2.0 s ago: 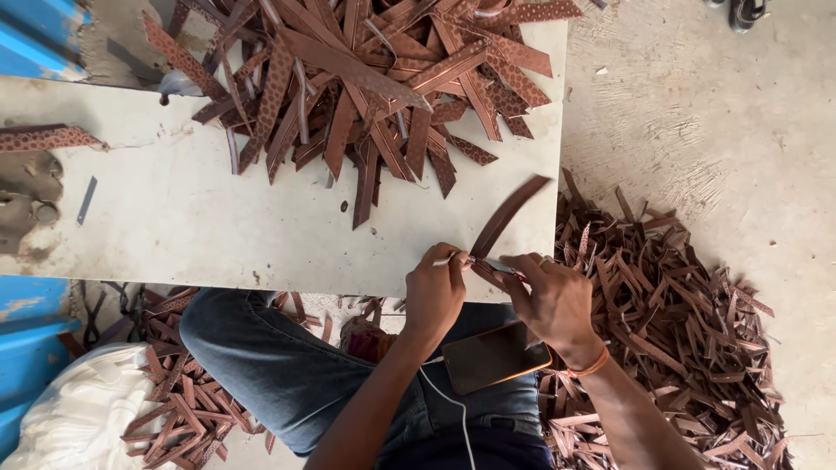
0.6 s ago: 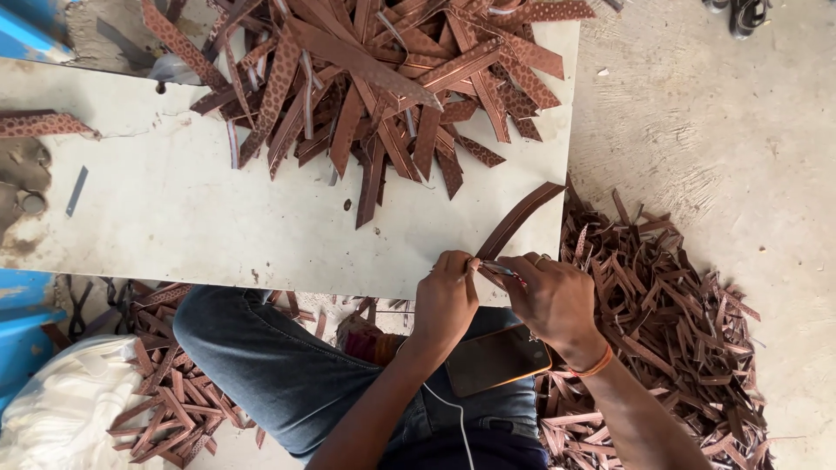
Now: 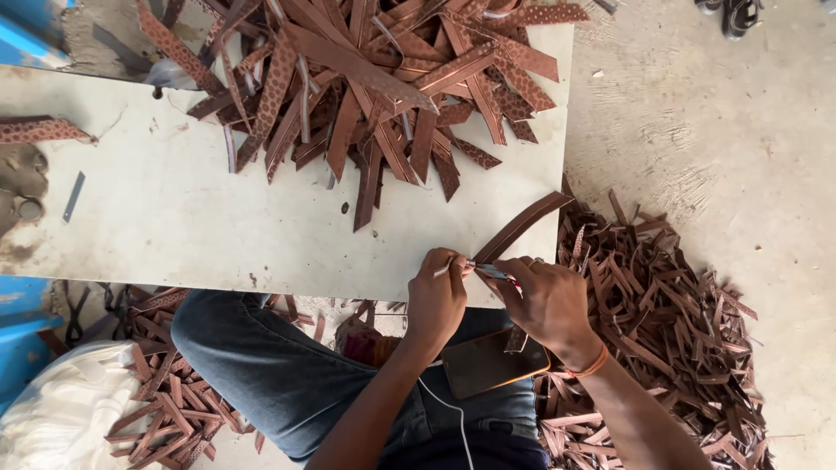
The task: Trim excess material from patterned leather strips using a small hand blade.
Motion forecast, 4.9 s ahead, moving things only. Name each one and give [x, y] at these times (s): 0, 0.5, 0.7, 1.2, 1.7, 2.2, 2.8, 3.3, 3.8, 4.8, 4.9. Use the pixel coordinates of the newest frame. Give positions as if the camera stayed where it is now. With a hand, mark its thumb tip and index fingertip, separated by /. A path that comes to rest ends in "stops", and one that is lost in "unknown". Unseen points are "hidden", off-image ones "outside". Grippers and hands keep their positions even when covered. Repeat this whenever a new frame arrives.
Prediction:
small red-handled snips: [495, 273] [509, 282] [515, 300] [370, 426] [498, 286] [494, 283] [530, 268] [513, 286] [563, 301] [633, 295] [592, 294]
brown V-shaped leather strap: [495, 249] [500, 251] [497, 247] outside hidden hidden hidden hidden hidden hidden hidden
thin dark leather offcut: [444, 269] [407, 271] [350, 296] hidden hidden hidden hidden hidden hidden hidden hidden
brown V-shaped leather strap: hidden hidden hidden hidden hidden [281, 89] [414, 252] [405, 261] [405, 371] hidden hidden
brown V-shaped leather strap: [330, 55] [330, 55] [330, 55] [330, 55] [330, 55] [327, 78] [483, 263] [475, 270] [494, 285] [582, 262] [548, 267]
thin dark leather offcut: hidden hidden hidden hidden hidden hidden hidden hidden [499, 251] [541, 288] [541, 251]
left hand: [460, 260]/[463, 264] [432, 260]/[443, 261] [348, 295]/[366, 296] [387, 317]/[396, 318] [287, 78]/[254, 54] [299, 97]/[282, 84] [445, 276]/[460, 273] [442, 259]/[449, 239] [477, 336]/[491, 349] [375, 179]/[377, 184] [457, 252]/[459, 240]
right hand: [493, 279]/[502, 271] [492, 274]/[507, 253] [500, 296]/[500, 268] [362, 419]/[326, 387] [472, 278]/[468, 268] [468, 275]/[464, 267] [539, 260]/[497, 255] [478, 281]/[480, 272] [540, 268]/[553, 253] [613, 268]/[605, 257] [566, 275]/[560, 257]

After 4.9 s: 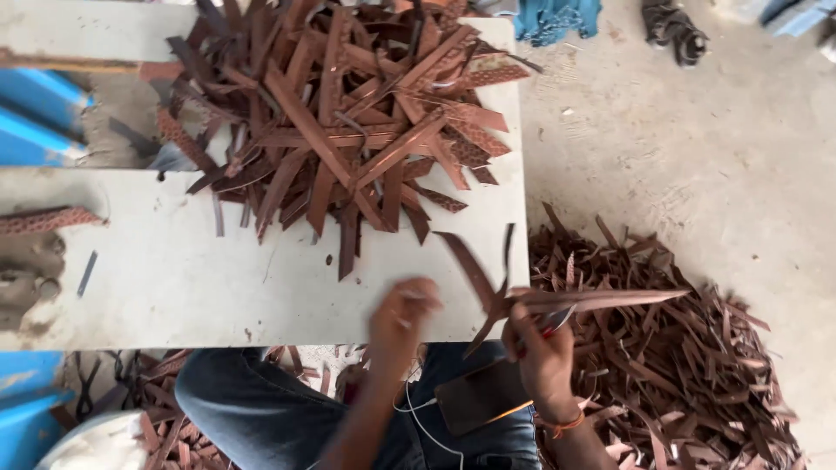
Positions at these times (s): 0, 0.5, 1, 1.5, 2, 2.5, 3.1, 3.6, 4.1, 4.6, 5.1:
small red-handled snips: [555, 322] [518, 297] [511, 320] [551, 331] [478, 356] hidden hidden [491, 337] [488, 322] [486, 310] [490, 312]
brown V-shaped leather strap: [516, 302] [478, 296] [475, 309] [507, 317] [414, 354] [352, 363] [229, 465] [298, 444] hidden hidden hidden
thin dark leather offcut: [504, 287] [459, 335] [442, 328] [427, 322] [411, 318] [379, 334] [389, 356] [444, 301] hidden hidden hidden
brown V-shaped leather strap: [354, 184] [354, 184] [354, 184] [354, 184] [354, 184] [354, 184] [354, 184] [354, 184] [354, 184] [357, 177] [374, 240]
left hand: [426, 297]/[429, 285] [456, 355]/[455, 347] [378, 340]/[364, 317] [436, 364]/[429, 321] [404, 361]/[430, 351] [335, 379]/[356, 353] outside/[233, 456] [295, 440]/[305, 432] [252, 458]/[258, 441] [374, 193]/[351, 186] [366, 261]/[351, 257]
right hand: [528, 307]/[522, 291] [479, 296]/[468, 296] [477, 311]/[482, 345] [513, 320]/[506, 313] [444, 358]/[438, 346] [406, 382]/[400, 379] [400, 390]/[387, 376] [459, 334]/[451, 323] [390, 386]/[380, 373] [456, 309]/[450, 301] [457, 317]/[450, 311]

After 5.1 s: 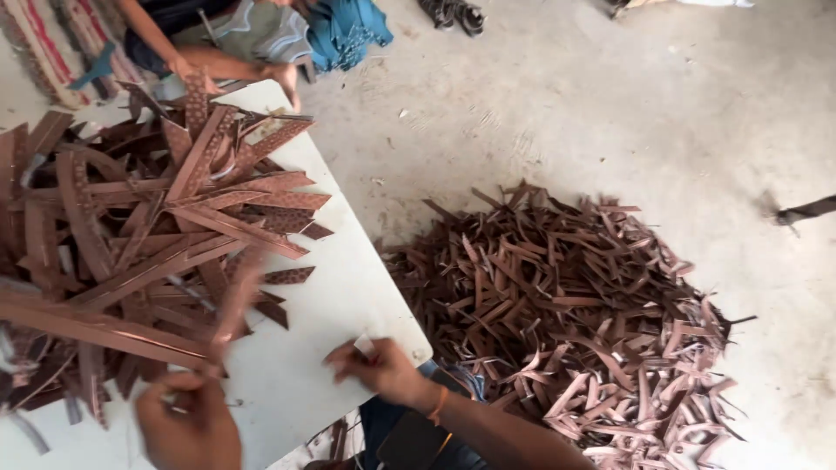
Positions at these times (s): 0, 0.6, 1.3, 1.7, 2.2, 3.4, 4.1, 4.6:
small red-handled snips: [368, 350] [366, 343] [364, 335] [371, 354] [352, 361] [359, 344] [342, 347] [357, 346]
brown V-shaped leather strap: [202, 355] [315, 344] [308, 323] [302, 333] [310, 333] [319, 325] [310, 335] [328, 333]
thin dark leather offcut: hidden [332, 312] [295, 358] [275, 384] [327, 348] [330, 340] hidden hidden
left hand: [213, 375]/[191, 382] [325, 371]/[332, 353] [335, 344]/[323, 332] [320, 355]/[313, 346] [330, 350]/[330, 347] [325, 350]/[325, 344] [328, 353]/[324, 359] [331, 365]/[328, 360]
right hand: [337, 375]/[329, 372] [382, 317]/[362, 303] [358, 337]/[344, 306] [364, 363]/[355, 334] [343, 368]/[333, 340] [357, 348]/[353, 338] [347, 351]/[337, 338] [358, 350]/[355, 336]

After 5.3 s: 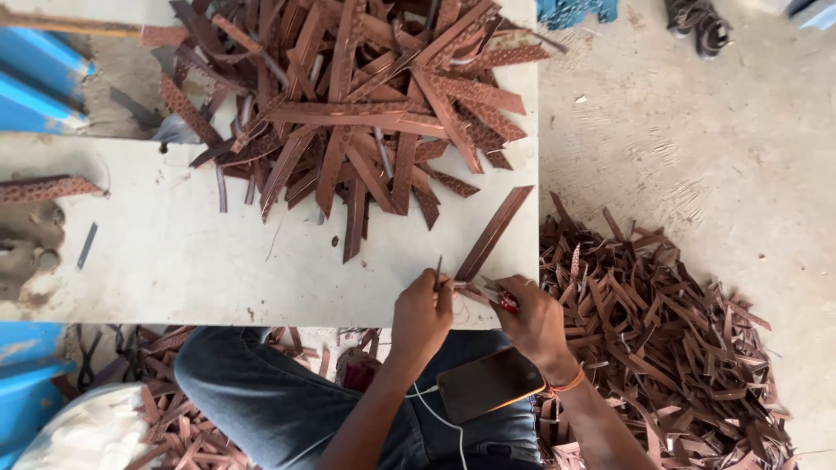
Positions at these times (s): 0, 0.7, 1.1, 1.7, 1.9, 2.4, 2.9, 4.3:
small red-handled snips: [500, 299] [478, 286] [482, 286] [483, 283] [482, 284] [491, 287] [505, 291] [489, 292]
thin dark leather offcut: [438, 272] hidden hidden hidden [454, 267] [428, 290] [439, 265] [455, 296]
left hand: [446, 283]/[446, 287] [458, 284]/[449, 282] [453, 294]/[449, 282] [453, 298]/[452, 284] [451, 287]/[451, 281] [460, 293]/[453, 284] [449, 280]/[445, 284] [451, 291]/[451, 281]
right hand: [498, 298]/[497, 281] [484, 290]/[481, 282] [485, 289]/[482, 278] [485, 289]/[485, 278] [484, 287]/[482, 279] [482, 292]/[483, 278] [484, 296]/[500, 267] [489, 295]/[494, 289]

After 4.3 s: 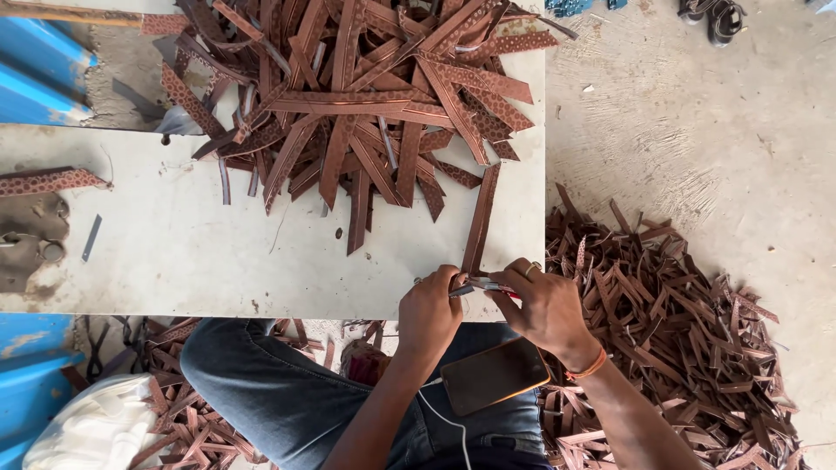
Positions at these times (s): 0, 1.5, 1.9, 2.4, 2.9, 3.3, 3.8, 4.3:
small red-handled snips: [494, 287] [512, 283] [559, 290] [391, 387] [485, 279] [495, 276] [600, 269] [479, 283]
brown V-shaped leather strap: [473, 257] [476, 260] [538, 261] [348, 327] hidden hidden hidden hidden
thin dark leather offcut: [460, 291] [446, 293] [346, 304] hidden hidden hidden hidden hidden
brown V-shaped leather strap: [300, 103] [300, 103] [300, 103] [300, 103] [300, 103] [311, 104] [455, 283] [464, 262]
left hand: [455, 286]/[456, 276] [455, 288]/[456, 280] [340, 304]/[348, 304] [361, 345]/[370, 355] [370, 308]/[375, 302] [291, 105]/[293, 88] [455, 310]/[470, 292] [463, 296]/[452, 280]
right hand: [494, 290]/[499, 284] [491, 287]/[505, 261] [540, 293]/[549, 295] [397, 400]/[368, 373] [460, 274]/[451, 264] [475, 268]/[462, 265] [578, 251]/[551, 242] [471, 277]/[487, 271]

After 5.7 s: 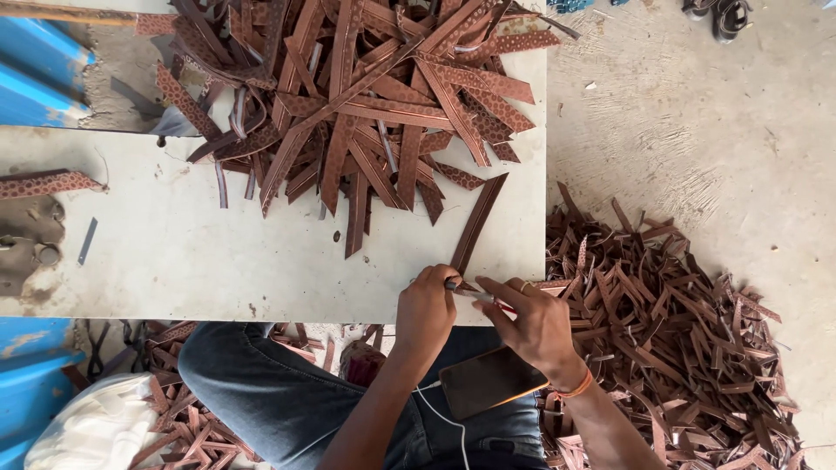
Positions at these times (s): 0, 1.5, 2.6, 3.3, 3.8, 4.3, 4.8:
small red-handled snips: [490, 300] [476, 286] [472, 287] [474, 287] [475, 285] [476, 289] [482, 302]
left hand: [446, 284]/[453, 277] [445, 275]/[450, 275] [451, 286]/[453, 281] [444, 280]/[449, 279] [444, 282]/[449, 280] [443, 279]/[447, 281] [432, 282]/[434, 282]

